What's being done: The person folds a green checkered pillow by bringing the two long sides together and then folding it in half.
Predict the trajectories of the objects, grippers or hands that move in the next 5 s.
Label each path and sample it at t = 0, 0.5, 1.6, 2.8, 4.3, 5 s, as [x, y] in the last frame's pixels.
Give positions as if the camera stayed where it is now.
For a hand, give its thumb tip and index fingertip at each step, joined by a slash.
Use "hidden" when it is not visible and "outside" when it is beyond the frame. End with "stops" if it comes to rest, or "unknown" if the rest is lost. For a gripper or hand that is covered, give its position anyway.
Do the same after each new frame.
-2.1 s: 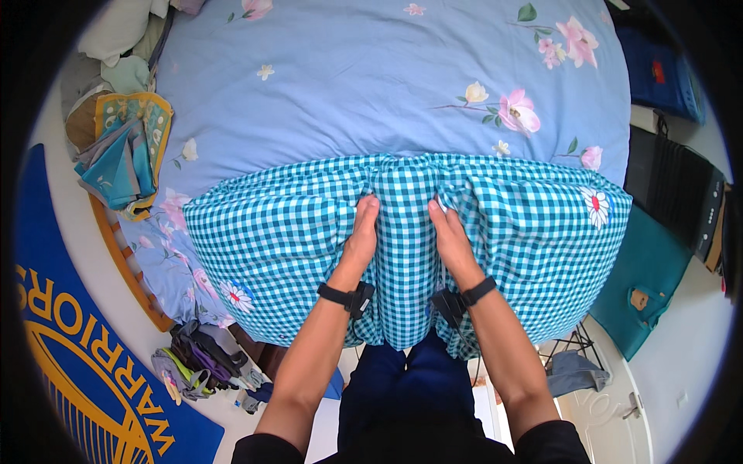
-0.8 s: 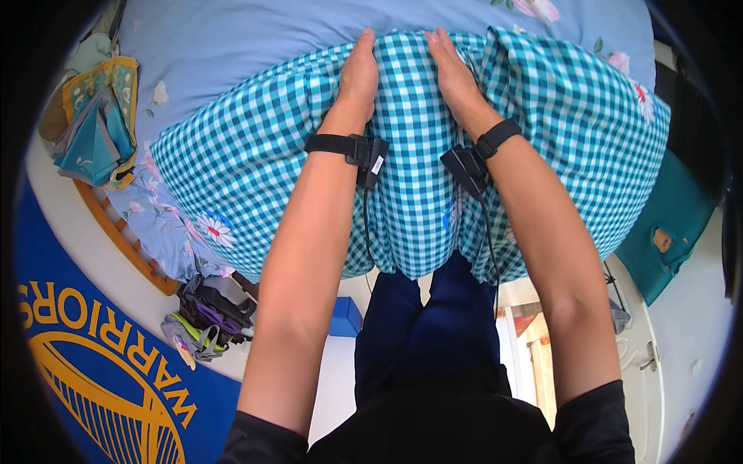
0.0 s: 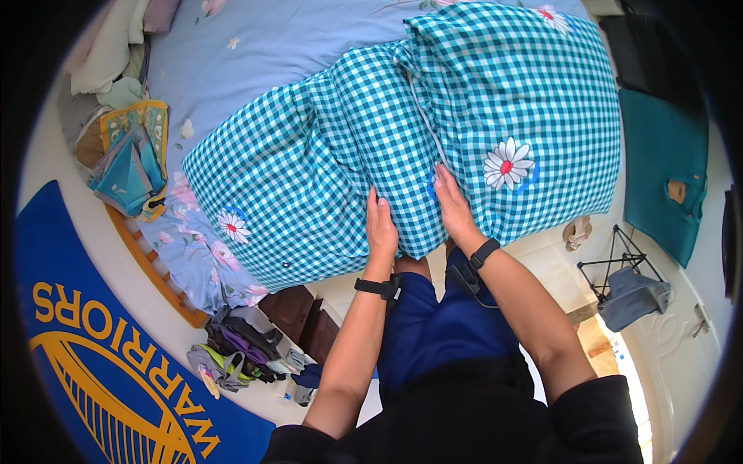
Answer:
green checkered quilt: [401, 145] [403, 139] [388, 143] [388, 143] [350, 167] [304, 203]
left hand: [379, 199]/[371, 188] [380, 226]/[378, 219] [375, 252]/[371, 240] [359, 301]/[360, 295] [368, 241]/[356, 229] [314, 253]/[307, 237]
right hand: [437, 180]/[436, 167] [442, 221]/[444, 206] [432, 262]/[431, 250] [420, 319]/[419, 311] [299, 252]/[277, 231] [246, 313]/[226, 238]

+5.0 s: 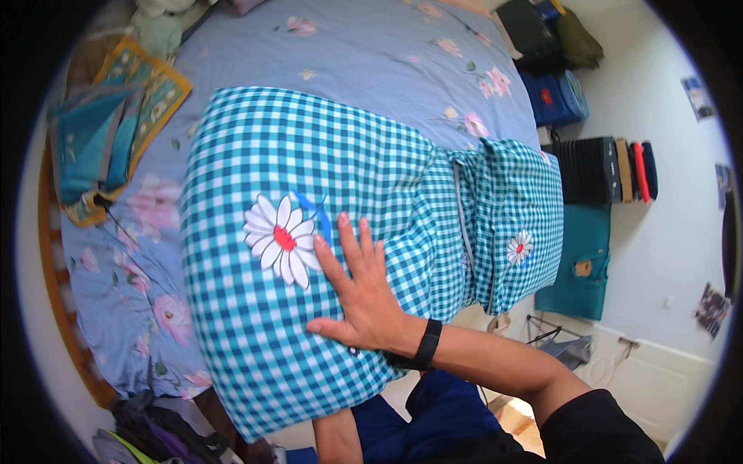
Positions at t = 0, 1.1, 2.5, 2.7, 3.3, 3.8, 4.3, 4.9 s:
green checkered quilt: [366, 249] [537, 231] [575, 171] [573, 180] [576, 175] [536, 222] [564, 212] [583, 213]
left hand: [345, 312]/[334, 299] [533, 258]/[553, 211] [544, 211]/[572, 189] [525, 234]/[556, 208] [498, 273]/[474, 256] [472, 326]/[451, 303] [504, 321]/[479, 308] [515, 318]/[511, 314]
right hand: [304, 329]/[313, 242] [544, 319]/[530, 297] [531, 284]/[521, 275] [533, 297]/[519, 288] [527, 308]/[516, 301] [543, 369]/[542, 355] [542, 356]/[537, 347] [572, 336]/[568, 350]

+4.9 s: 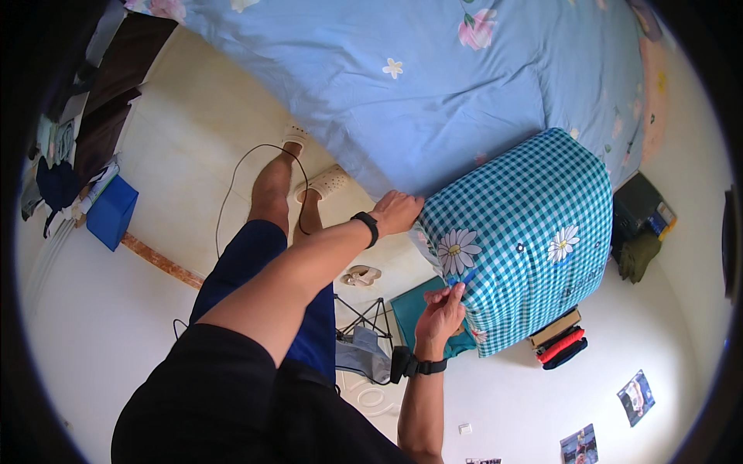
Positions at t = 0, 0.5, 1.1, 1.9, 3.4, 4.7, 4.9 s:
green checkered quilt: [520, 238] [522, 243] [541, 226] [519, 198] [481, 185] [529, 179] [539, 182]
left hand: [407, 215]/[409, 208] [399, 204]/[405, 193] [485, 124]/[479, 116] [498, 235]/[539, 229] [457, 210]/[470, 191] [523, 166]/[567, 172] [543, 167]/[578, 177]
right hand: [465, 285]/[447, 292] [439, 280]/[420, 296] [510, 275]/[536, 268] [476, 243]/[521, 235] [494, 197]/[483, 193] [511, 253]/[494, 251] [472, 246]/[461, 239]

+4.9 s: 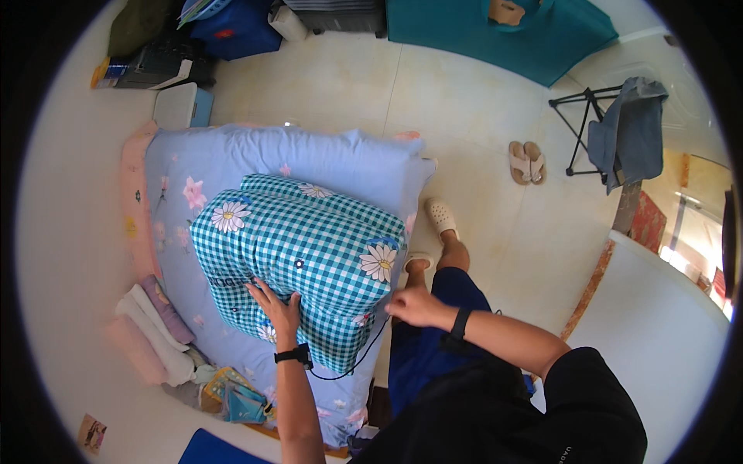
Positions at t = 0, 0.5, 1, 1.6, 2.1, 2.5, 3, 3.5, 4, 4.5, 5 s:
green checkered quilt: [296, 267] [300, 258] [297, 261] [298, 267] [295, 267] [289, 283] [288, 285] [294, 289] [289, 281] [290, 267] [290, 266]
left hand: [292, 294]/[256, 279] [283, 282]/[253, 291] [300, 289]/[258, 301] [304, 293]/[271, 272] [267, 296]/[245, 305] [274, 300]/[252, 315] [263, 324]/[243, 331] [256, 312]/[228, 308] [230, 287]/[210, 296] [168, 202]/[177, 198] [221, 215]/[235, 205]
right hand: [387, 308]/[393, 308] [362, 223]/[374, 218] [345, 279]/[354, 251] [368, 246]/[375, 245] [319, 241]/[335, 206] [322, 260]/[324, 247] [320, 254]/[316, 254] [402, 277]/[403, 283] [383, 315]/[385, 295] [393, 294]/[396, 279] [403, 297]/[407, 286]

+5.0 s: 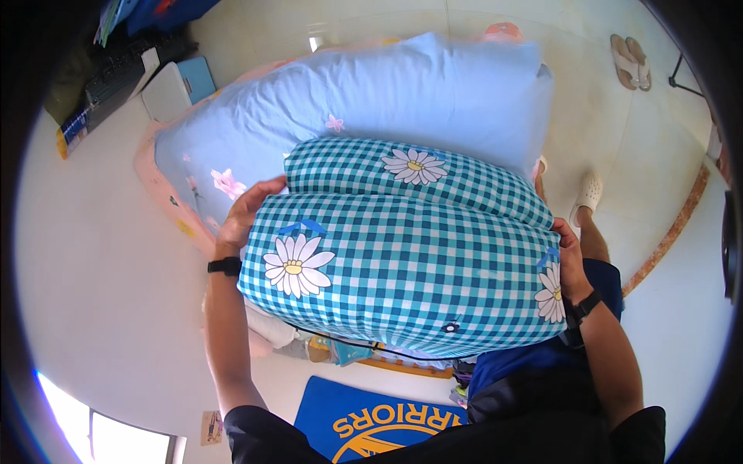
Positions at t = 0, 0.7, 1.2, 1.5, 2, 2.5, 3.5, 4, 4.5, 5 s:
green checkered quilt: [401, 246] [400, 245] [412, 238] [408, 265] [417, 365] [362, 351] [456, 337] [413, 212] [460, 297] [479, 263]
left hand: [277, 218]/[285, 182] [289, 211]/[295, 186] [279, 201]/[287, 195] [269, 226]/[272, 206] [264, 394]/[254, 395] [325, 401]/[318, 407] [401, 357]/[393, 354] [398, 341]/[391, 330] [454, 311]/[451, 296] [472, 340]/[469, 328]
right hand: [540, 243]/[542, 223] [549, 253]/[552, 231] [551, 237]/[552, 232] [539, 273]/[543, 265] [562, 376]/[569, 377] [386, 434]/[380, 447] [540, 139]/[533, 141] [552, 173]/[547, 157] [516, 210]/[508, 205] [531, 185]/[525, 186]

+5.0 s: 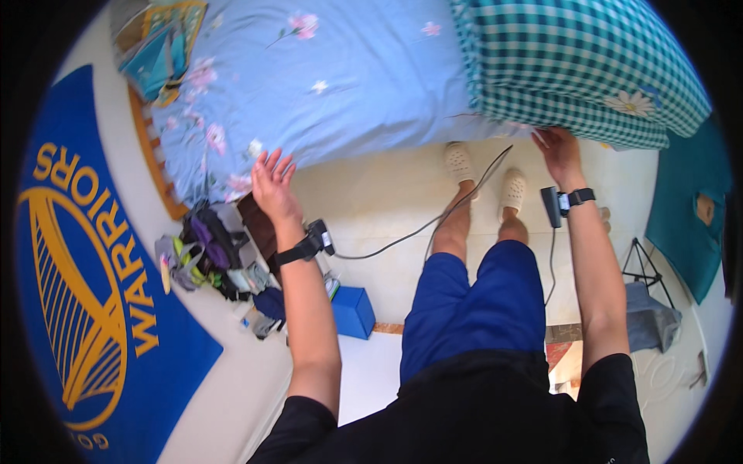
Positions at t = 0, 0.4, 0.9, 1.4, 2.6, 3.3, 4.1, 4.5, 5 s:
green checkered quilt: [569, 64] [601, 61] [601, 61] [601, 61] [595, 6] outside stops
left hand: [255, 165]/[266, 153] [271, 137]/[276, 112] outside [530, 31]/outside [609, 46]/[612, 15] [597, 87]/[579, 12] [583, 84]/[565, 15] [585, 88]/[568, 18] [602, 96]/[575, 16]
right hand: [554, 129]/[548, 125] [538, 136]/[530, 129] [535, 218]/[532, 209] [551, 213]/[548, 205] [615, 150]/[618, 137] unknown

